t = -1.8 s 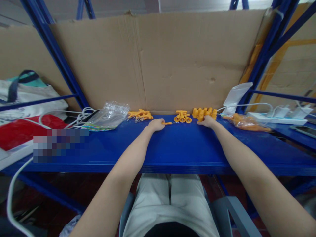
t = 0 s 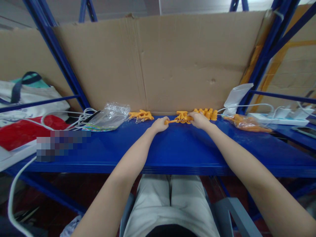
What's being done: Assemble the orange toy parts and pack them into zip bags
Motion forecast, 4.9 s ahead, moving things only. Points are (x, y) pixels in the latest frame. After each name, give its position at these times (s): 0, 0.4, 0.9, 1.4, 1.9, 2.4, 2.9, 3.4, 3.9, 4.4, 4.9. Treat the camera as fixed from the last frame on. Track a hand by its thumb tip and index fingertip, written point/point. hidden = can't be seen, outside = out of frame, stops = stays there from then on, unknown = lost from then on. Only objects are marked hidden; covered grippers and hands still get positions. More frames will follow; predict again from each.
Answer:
orange bell-shaped sleeve: (189, 118) (187, 119) (185, 120) stops
left hand: (166, 124)/(169, 121) (167, 124)/(169, 120) (171, 124)/(172, 120) (170, 125)/(173, 120) (171, 123)/(172, 117) (170, 121)/(172, 114) (169, 123)/(170, 118) stops
right hand: (190, 120)/(186, 116) (188, 121)/(184, 118) (187, 122)/(183, 119) (186, 123)/(184, 121) (185, 122)/(181, 118) (184, 121)/(181, 116) (185, 121)/(182, 114) (183, 116)/(185, 120) (185, 113)/(187, 124) (184, 117)/(184, 118) (185, 113)/(186, 123)

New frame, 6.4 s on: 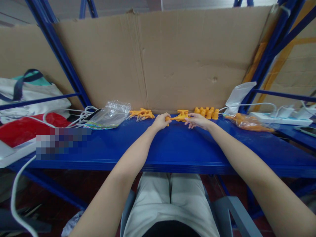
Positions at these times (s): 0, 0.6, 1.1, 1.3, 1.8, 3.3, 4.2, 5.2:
orange T-handle corkscrew: (170, 118) (171, 119) (169, 119) (171, 118) (171, 118) (186, 109) (186, 110) (180, 112)
orange bell-shaped sleeve: (182, 118) (184, 118) (182, 119) (183, 118) (184, 119) (189, 117) (191, 116) (185, 118)
left hand: (169, 121)/(170, 118) (170, 121)/(171, 118) (170, 122)/(170, 119) (170, 121)/(171, 118) (170, 120)/(172, 118) (172, 125)/(174, 119) (173, 124)/(175, 118) (175, 125)/(178, 117)
right hand: (183, 118)/(184, 117) (185, 114)/(187, 120) (183, 118)/(184, 118) (184, 114)/(186, 119) (185, 113)/(186, 121) (185, 117)/(188, 114) (188, 117)/(190, 112) (182, 119)/(183, 114)

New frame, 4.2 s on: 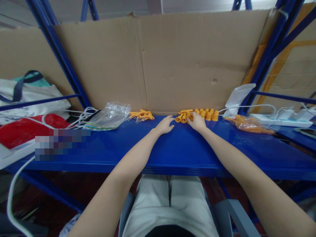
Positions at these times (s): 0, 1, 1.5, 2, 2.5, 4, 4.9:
right hand: (188, 118)/(190, 114) (182, 120)/(183, 115) (182, 119)/(186, 116) (182, 121)/(183, 116) (180, 120)/(183, 116) (184, 122)/(180, 119) (191, 120)/(188, 118)

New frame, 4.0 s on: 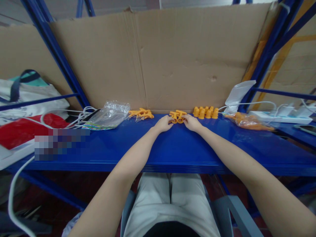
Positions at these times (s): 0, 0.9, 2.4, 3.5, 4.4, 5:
orange T-handle corkscrew: hidden hidden (150, 116) (155, 118) (157, 119) (158, 117)
left hand: (172, 124)/(174, 121) (177, 125)/(177, 118) (157, 120)/(155, 116) (154, 120)/(153, 116) (160, 121)/(160, 117) (157, 121)/(161, 118)
right hand: (184, 120)/(180, 117) (191, 119)/(187, 116) (187, 122)/(185, 124) stops

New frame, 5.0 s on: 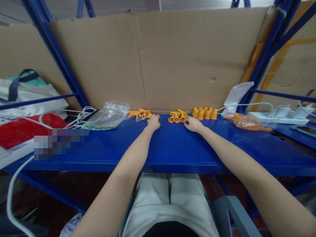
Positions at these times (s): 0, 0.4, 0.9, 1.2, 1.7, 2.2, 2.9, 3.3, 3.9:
orange T-handle corkscrew: (157, 118) (156, 114) (155, 107) (160, 112) (161, 123) (164, 125) stops
left hand: (156, 122)/(160, 118) (155, 116)/(156, 116) (151, 105)/(155, 104) (155, 107)/(159, 106) (155, 119)/(156, 119) (161, 124)/(167, 120) (162, 125)/(167, 125) stops
right hand: (185, 123)/(184, 125) (186, 123)/(184, 125) (186, 123)/(184, 125) (185, 123)/(184, 125) (185, 123)/(184, 125) (185, 123)/(184, 124) (185, 123)/(184, 125) (187, 119)/(185, 120) (206, 113)/(207, 104)

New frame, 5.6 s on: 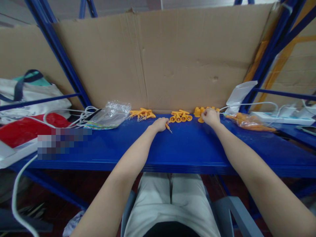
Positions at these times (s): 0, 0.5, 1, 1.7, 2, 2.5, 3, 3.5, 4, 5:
orange T-handle corkscrew: (167, 126) (167, 126) (167, 126) (167, 125) (167, 125) (168, 125) (170, 120) stops
orange bell-shaped sleeve: (202, 118) (202, 119) (204, 118) (204, 117) (203, 118) (202, 118) (200, 117) (190, 119) (188, 119) (186, 119)
left hand: (164, 126)/(167, 125) (164, 125)/(168, 125) (164, 126)/(168, 125) (164, 126)/(168, 125) (164, 125)/(168, 125) (164, 125)/(168, 124) (165, 121)/(170, 118) (168, 120)/(171, 116) stops
right hand: (203, 113)/(202, 116) (203, 112)/(202, 115) (203, 113)/(203, 115) (204, 112)/(203, 114) (203, 116)/(204, 111) (199, 120)/(200, 118) (197, 119)/(197, 116) (191, 122)/(186, 118) (191, 122)/(185, 119) (187, 122)/(182, 119)

